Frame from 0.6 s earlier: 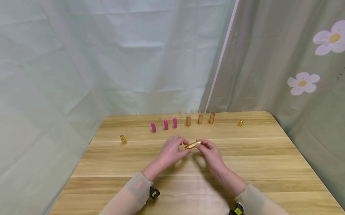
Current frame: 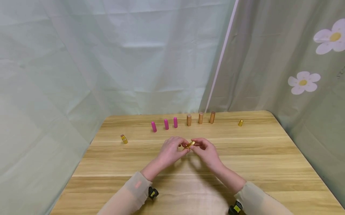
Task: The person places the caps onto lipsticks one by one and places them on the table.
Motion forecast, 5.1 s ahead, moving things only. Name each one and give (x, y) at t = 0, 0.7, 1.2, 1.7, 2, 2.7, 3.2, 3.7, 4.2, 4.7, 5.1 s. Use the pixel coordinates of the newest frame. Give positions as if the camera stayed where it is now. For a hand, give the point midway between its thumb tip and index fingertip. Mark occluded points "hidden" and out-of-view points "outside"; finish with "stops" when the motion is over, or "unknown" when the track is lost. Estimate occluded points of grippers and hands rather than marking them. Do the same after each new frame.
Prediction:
gold capped lipstick: (190, 145) (155, 137) (144, 130) stops
left hand: (184, 149) (150, 140) (138, 131) (139, 130) (136, 124) (163, 133) (187, 151) (202, 165) (203, 168) (202, 167) (201, 166)
right hand: (186, 144) (206, 140) (218, 139) (221, 141) (225, 139) (245, 126) (245, 123) (241, 123) (237, 123) stops

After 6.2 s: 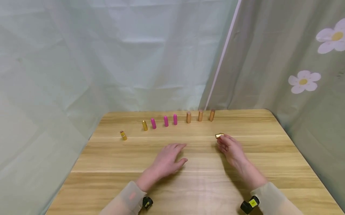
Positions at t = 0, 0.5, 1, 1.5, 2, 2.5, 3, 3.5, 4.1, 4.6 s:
gold lipstick base: (123, 136) (123, 136) (123, 136) (121, 135) (123, 134) (123, 136) (136, 136) (151, 139) (175, 140) (186, 141)
gold lipstick cap: (219, 136) (218, 136) (217, 136) (217, 138) (217, 137) (217, 137) (218, 137) (218, 137) (212, 138) (204, 140)
left hand: (181, 152) (137, 133) (111, 134) (116, 137) (117, 137) (117, 140) (130, 140) (145, 141) (168, 141) (179, 144)
right hand: (216, 136) (214, 136) (213, 137) (213, 138) (212, 138) (213, 138) (214, 137) (214, 137) (208, 137) (199, 140)

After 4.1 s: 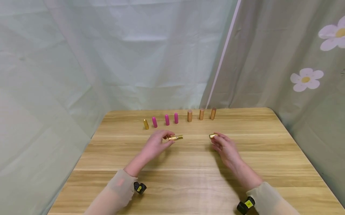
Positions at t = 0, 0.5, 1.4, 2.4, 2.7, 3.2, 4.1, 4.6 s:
gold lipstick base: (175, 138) (186, 140) (189, 141) (189, 141) (189, 141) (189, 144) (138, 130) (136, 127)
gold lipstick cap: (213, 136) (204, 139) (197, 141) (196, 140) (197, 140) (193, 141) (140, 127) (135, 124)
left hand: (169, 140) (179, 142) (183, 143) (185, 143) (185, 144) (184, 146) (135, 130) (130, 127)
right hand: (208, 135) (200, 139) (192, 141) (191, 141) (191, 140) (187, 141) (216, 131) (226, 130)

